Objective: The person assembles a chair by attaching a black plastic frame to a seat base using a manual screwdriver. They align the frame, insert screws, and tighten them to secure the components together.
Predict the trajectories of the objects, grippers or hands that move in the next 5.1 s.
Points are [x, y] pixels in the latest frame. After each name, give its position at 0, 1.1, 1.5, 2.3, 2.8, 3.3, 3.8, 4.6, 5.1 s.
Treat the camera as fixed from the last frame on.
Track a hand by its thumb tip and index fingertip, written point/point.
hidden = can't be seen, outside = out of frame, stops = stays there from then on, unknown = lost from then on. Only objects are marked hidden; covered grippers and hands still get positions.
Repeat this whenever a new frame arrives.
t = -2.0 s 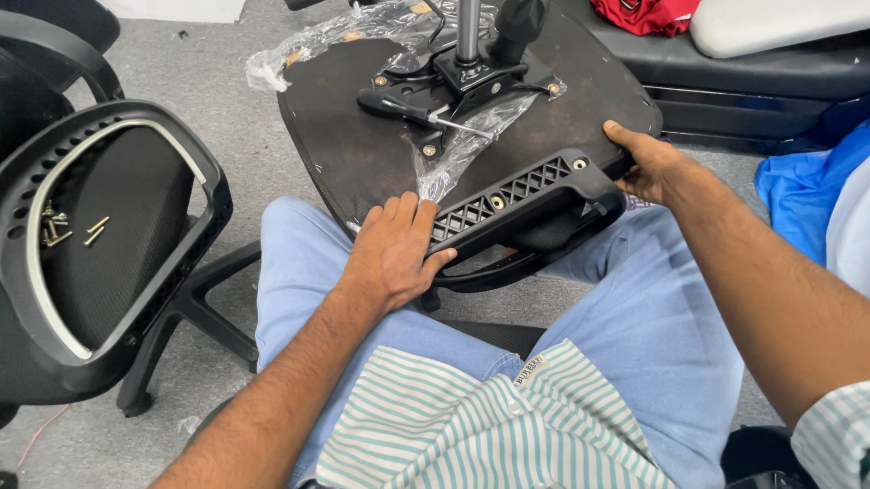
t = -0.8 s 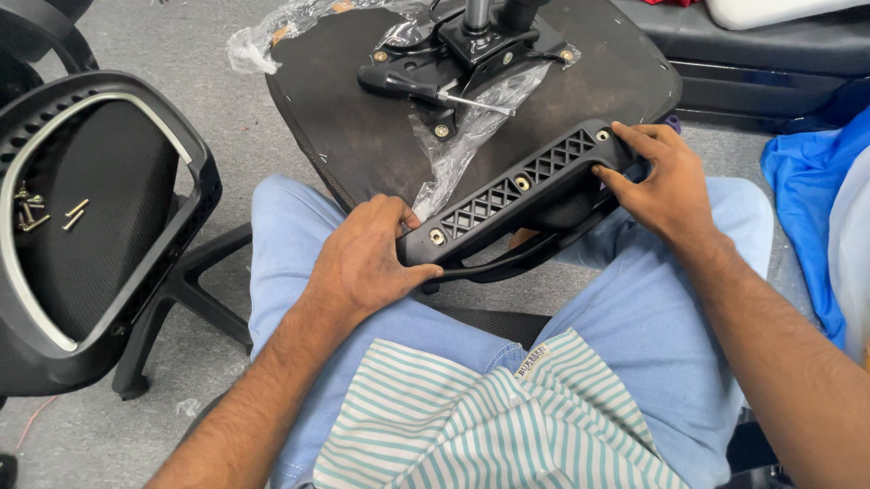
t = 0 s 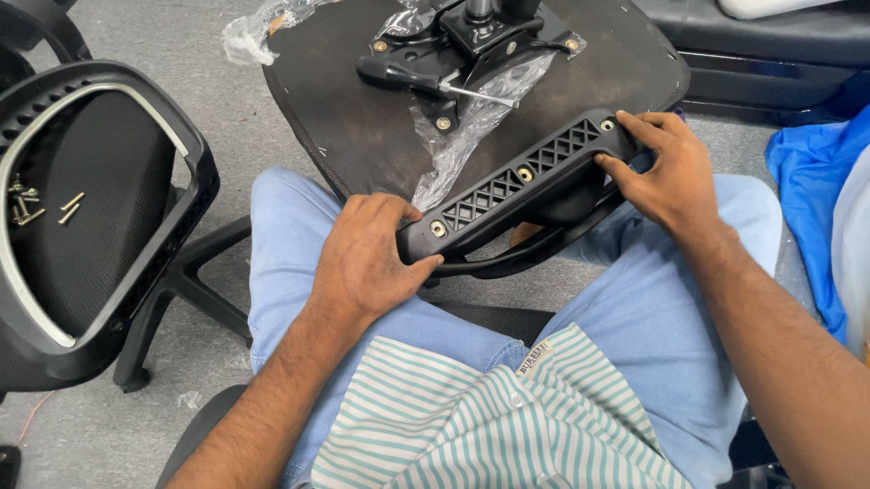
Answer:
black plastic armrest frame: [523, 190] [523, 187] [518, 188] [512, 196] [507, 198] [510, 200] [527, 195] [534, 191] [535, 191]
left hand: [434, 263]/[412, 217] [438, 263]/[413, 220] [433, 261]/[408, 220] [417, 263]/[397, 219] [409, 265]/[393, 218] [414, 269]/[398, 223] [451, 272]/[419, 230] [463, 275]/[427, 231] [464, 277]/[432, 232]
right hand: [601, 162]/[621, 114] [598, 164]/[622, 113] [594, 167]/[616, 110] [589, 175]/[613, 129] [586, 177]/[607, 133] [587, 177]/[612, 130] [596, 167]/[617, 121] [604, 155]/[623, 115] [602, 155]/[622, 115]

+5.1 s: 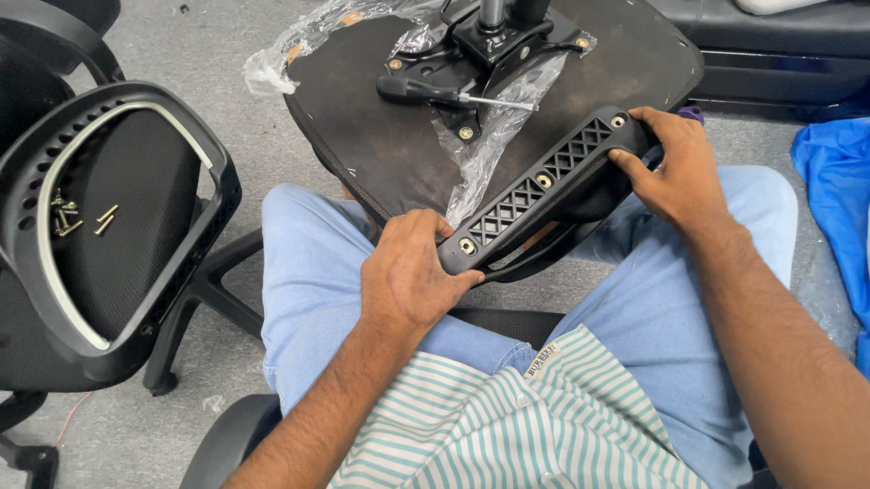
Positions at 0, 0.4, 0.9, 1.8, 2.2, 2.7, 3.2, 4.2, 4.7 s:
left hand: [478, 280]/[446, 235] [475, 277]/[447, 237] [474, 284]/[445, 242] [474, 289]/[445, 248] [173, 194]/[171, 178] [126, 269]/[117, 253] [120, 246]/[91, 226] [123, 244]/[105, 247] [224, 170]/[224, 170]
right hand: [615, 156]/[634, 115] [610, 160]/[636, 112] [500, 240]/[577, 139] [496, 247]/[577, 143] stops

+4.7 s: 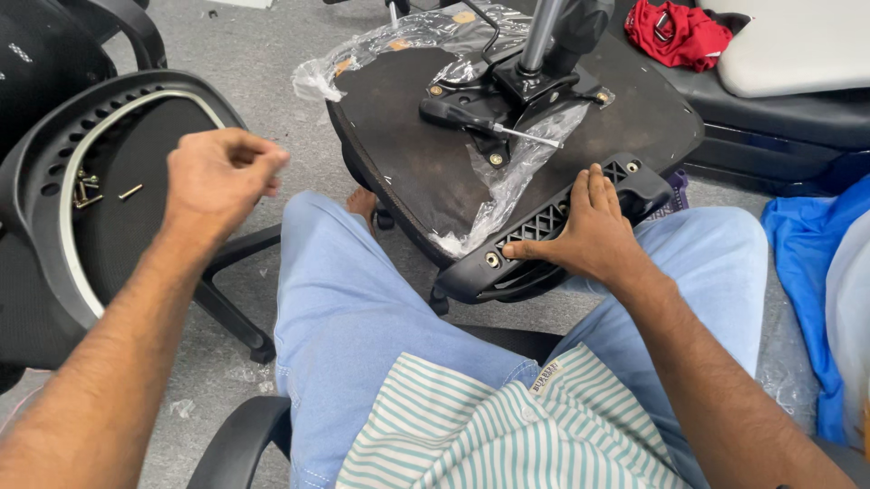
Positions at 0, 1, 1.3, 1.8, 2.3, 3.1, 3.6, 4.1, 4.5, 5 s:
black-handled screwdriver: [477, 122] [477, 122] [477, 122] [477, 122] [477, 122] [477, 122] [479, 126] [474, 123] [498, 86] [522, 102]
left hand: [276, 157]/[272, 157] [502, 249]/[511, 242] [502, 253]/[510, 245] [503, 256]/[504, 244] [499, 268]/[485, 241] [503, 284]/[500, 232] [501, 287]/[501, 240] [501, 290]/[502, 239] [494, 275]/[504, 239] [497, 271]/[495, 256]
right hand: [511, 257]/[591, 174] [510, 261]/[590, 179] [511, 258]/[589, 177] [511, 258]/[588, 178] [511, 258]/[589, 178] [512, 251]/[589, 179] [509, 126]/[503, 104] [484, 131]/[473, 97] [511, 114]/[538, 17] [542, 137]/outside

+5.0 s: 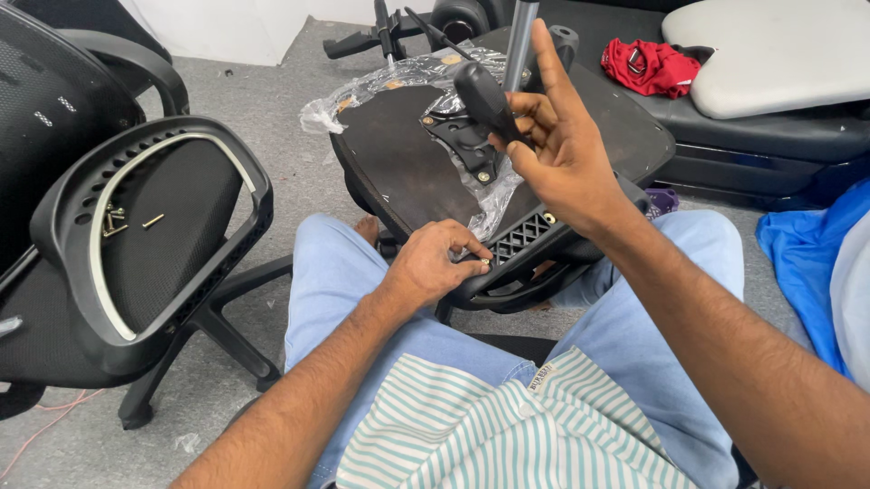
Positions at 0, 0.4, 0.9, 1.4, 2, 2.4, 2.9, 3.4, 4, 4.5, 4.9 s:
black-handled screwdriver: [500, 122] [520, 144] [532, 188] [549, 199] [549, 216] [539, 223] [533, 235] [525, 240] [530, 233] [535, 231] [531, 214]
left hand: [487, 271]/[486, 259] [487, 273]/[486, 258] [487, 274]/[486, 256] [487, 274]/[483, 254] [487, 262]/[483, 243] [488, 258]/[485, 238] [487, 258]/[485, 237] [489, 259]/[484, 234] stops
right hand: [514, 146]/[547, 32] [513, 167]/[534, 60] [534, 188]/[555, 118] [551, 189]/[592, 115] [538, 192]/[594, 108] [519, 199]/[559, 120] [520, 198]/[549, 123] [519, 209]/[529, 127] [527, 205]/[531, 127] [530, 199]/[541, 112] [512, 190]/[538, 107]

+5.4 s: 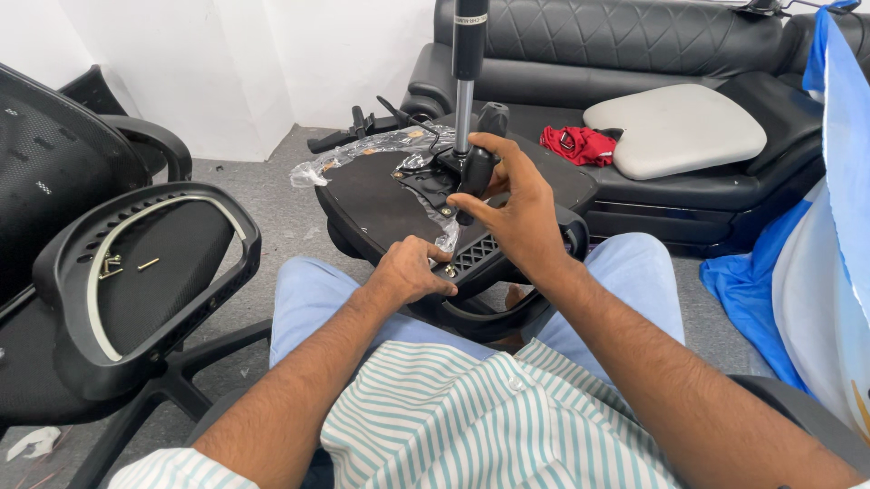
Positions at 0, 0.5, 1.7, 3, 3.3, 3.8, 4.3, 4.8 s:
right hand: [450, 201]/[473, 136] [464, 190]/[487, 136] [462, 198]/[474, 132] [463, 192]/[481, 139] [477, 182]/[489, 129] [471, 186]/[474, 135] [462, 189]/[478, 135] [473, 188]/[476, 132]

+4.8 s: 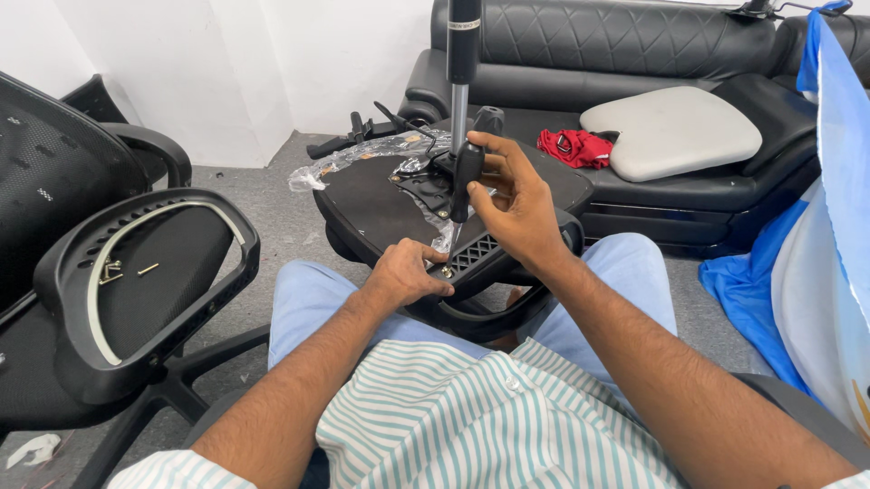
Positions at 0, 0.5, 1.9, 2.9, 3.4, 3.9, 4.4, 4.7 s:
right hand: [470, 189]/[473, 135] [473, 184]/[481, 138] [464, 184]/[467, 134] [464, 181]/[460, 134] [461, 185]/[459, 135] [459, 187]/[455, 139] [457, 185]/[459, 136] [466, 180]/[475, 135]

